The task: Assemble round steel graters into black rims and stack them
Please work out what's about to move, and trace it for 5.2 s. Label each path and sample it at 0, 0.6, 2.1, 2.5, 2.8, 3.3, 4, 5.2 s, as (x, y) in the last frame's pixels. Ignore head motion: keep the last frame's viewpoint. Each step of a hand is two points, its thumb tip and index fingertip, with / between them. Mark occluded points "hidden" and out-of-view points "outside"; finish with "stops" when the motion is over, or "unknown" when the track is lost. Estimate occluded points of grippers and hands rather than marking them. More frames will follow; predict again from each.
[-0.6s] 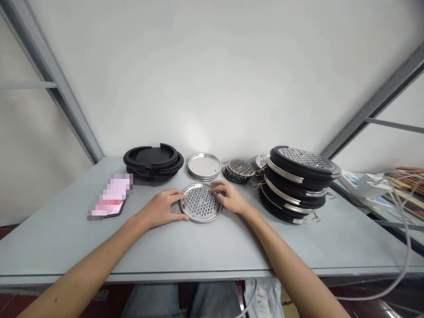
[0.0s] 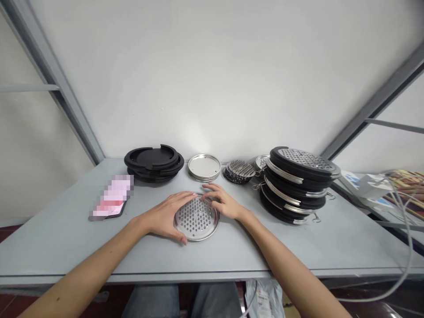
round steel tray with grater insert and red underside: (197, 217) (204, 204) (212, 212) stops
left hand: (184, 246)/(196, 196) (211, 222)/(202, 190) (210, 229)/(211, 191) (206, 238)/(211, 191) (208, 239)/(210, 191) (207, 238)/(210, 191) (206, 237)/(211, 192) (207, 238)/(210, 189)
right hand: (211, 203)/(201, 200) (217, 192)/(212, 192) (215, 195)/(209, 193) (213, 199)/(207, 194) (217, 201)/(207, 194) (216, 200)/(207, 197) (218, 198)/(208, 184) (217, 199)/(209, 196)

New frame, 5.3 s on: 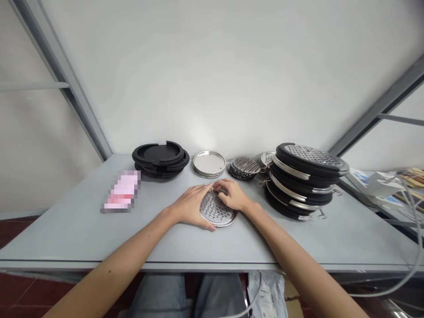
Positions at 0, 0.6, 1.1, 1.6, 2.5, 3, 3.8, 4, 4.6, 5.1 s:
round steel tray with grater insert and red underside: (218, 206) (217, 200) (213, 196) (212, 197) (211, 197) (212, 197) (212, 198) (217, 203) stops
round perforated steel grater lid: (267, 159) (267, 159) (267, 159) (267, 159) (268, 155) (256, 154) (221, 156) (218, 166) (214, 186) (212, 195)
left hand: (213, 232)/(216, 183) (208, 223)/(213, 184) (201, 215)/(205, 180) (204, 218)/(206, 180) (205, 219)/(204, 178) (205, 219)/(205, 178) (206, 215)/(203, 175) (205, 195)/(193, 161) (207, 207)/(201, 169) (204, 217)/(201, 186)
right hand: (221, 194)/(213, 191) (225, 189)/(217, 181) (226, 186)/(219, 183) (236, 167)/(239, 160) (248, 160)/(261, 158) (245, 158)/(247, 157) (239, 163)/(234, 160) (239, 167)/(242, 158) (228, 175)/(225, 175) (224, 182)/(221, 187)

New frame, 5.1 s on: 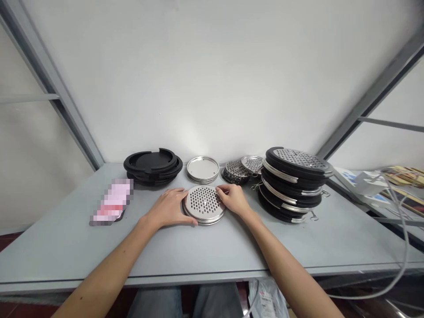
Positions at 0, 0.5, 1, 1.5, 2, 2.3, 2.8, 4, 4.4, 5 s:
round steel tray with grater insert and red underside: (205, 209) (205, 210) (204, 204) (197, 188) (194, 182) (194, 191) (203, 199) (198, 207) hidden hidden
round perforated steel grater lid: (205, 202) (205, 203) (205, 197) (200, 181) hidden hidden hidden (199, 200) (201, 203) (202, 205)
left hand: (197, 225)/(195, 192) (196, 227)/(194, 192) (199, 213)/(197, 191) (191, 190)/(193, 186) (187, 181)/(190, 178) (185, 178)/(192, 186) (191, 185)/(197, 193) (199, 220)/(195, 187) (198, 222)/(199, 191) (202, 228)/(196, 189)
right hand: (218, 188)/(214, 193) (217, 190)/(215, 195) (214, 187)/(210, 187) (213, 190)/(214, 182) (212, 187)/(206, 190) (215, 187)/(211, 196) (219, 181)/(215, 192) (206, 219)/(198, 205) (209, 198)/(205, 190) (209, 199)/(209, 194)

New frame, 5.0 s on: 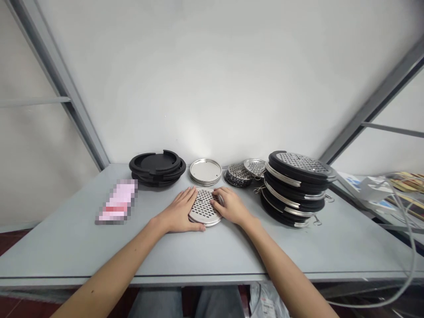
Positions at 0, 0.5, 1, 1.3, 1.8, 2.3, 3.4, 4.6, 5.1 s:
round perforated steel grater lid: (205, 207) (213, 205) (218, 204) (218, 203) (218, 203) (221, 205) (216, 202) (211, 201) (209, 202)
round black rim holder: (159, 163) (159, 163) (160, 162) (161, 162) (173, 162) (205, 188) (189, 195) (190, 204) (192, 204)
left hand: (205, 230)/(199, 190) (209, 226)/(204, 194) (180, 168)/(177, 157) (174, 171)/(174, 169) (180, 174)/(181, 171) (188, 203)/(198, 199) (176, 208)/(184, 202) (183, 223)/(189, 207) (188, 226)/(196, 202)
right hand: (212, 200)/(212, 196) (218, 193)/(217, 196) (226, 190)/(226, 195) (225, 191)/(225, 194) (225, 192)/(225, 193) (225, 190)/(232, 166) (208, 225)/(213, 181) (211, 221)/(203, 210) (218, 198)/(218, 190)

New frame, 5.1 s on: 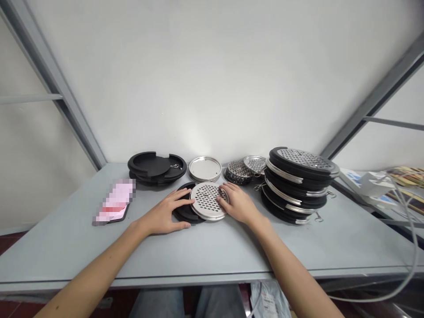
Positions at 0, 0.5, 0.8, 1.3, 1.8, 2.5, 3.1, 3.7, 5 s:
round perforated steel grater lid: (209, 201) (204, 200) (202, 201) (201, 201) (200, 203) (201, 203) (200, 204) (198, 195) (204, 198)
left hand: (188, 226)/(196, 201) (188, 226)/(192, 199) (187, 226)/(190, 202) (182, 222)/(186, 192) (185, 224)/(189, 197) (186, 227)/(187, 186) (187, 229)/(189, 192) (186, 206)/(187, 190) (190, 217)/(192, 194)
right hand: (218, 197)/(218, 188) (213, 200)/(212, 188) (211, 214)/(211, 186) (214, 221)/(211, 186) (210, 224)/(209, 187) (214, 225)/(209, 189) (211, 226)/(207, 191) (210, 211)/(206, 192) (216, 206)/(210, 194)

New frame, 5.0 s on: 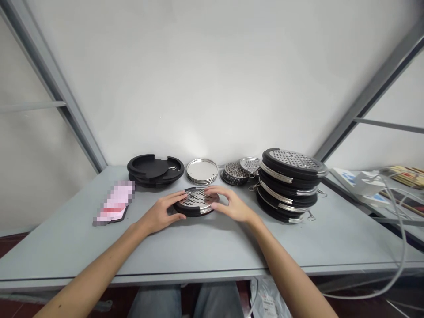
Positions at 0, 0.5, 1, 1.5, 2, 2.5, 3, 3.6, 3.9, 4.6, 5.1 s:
round perforated steel grater lid: (198, 198) (214, 195) (217, 209) (245, 200) (244, 197) (240, 197) stops
round black rim holder: (195, 203) (207, 201) (211, 212) (239, 206) stops
plain round steel tray: (201, 169) (201, 169) (201, 169) (201, 169) (201, 169) (201, 169) (201, 169) (203, 168) (200, 172) (192, 200) (193, 201)
left hand: (187, 217)/(189, 195) (198, 210)/(199, 196) (199, 231)/(204, 204) (230, 220)/(234, 202) (228, 219)/(231, 196) (178, 190)/(182, 189) (180, 192)/(184, 188) (181, 191)/(185, 191) (177, 188)/(181, 190) (185, 198)/(190, 194) (185, 201)/(188, 198)
right hand: (210, 205)/(206, 194) (245, 171)/(229, 177) (225, 181)/(219, 185) (219, 189)/(215, 190) (225, 183)/(222, 184) (219, 192)/(217, 188) (214, 184)/(205, 179) (208, 174)/(204, 175) (213, 172)/(209, 174) (200, 213)/(198, 216) (224, 184)/(230, 178)

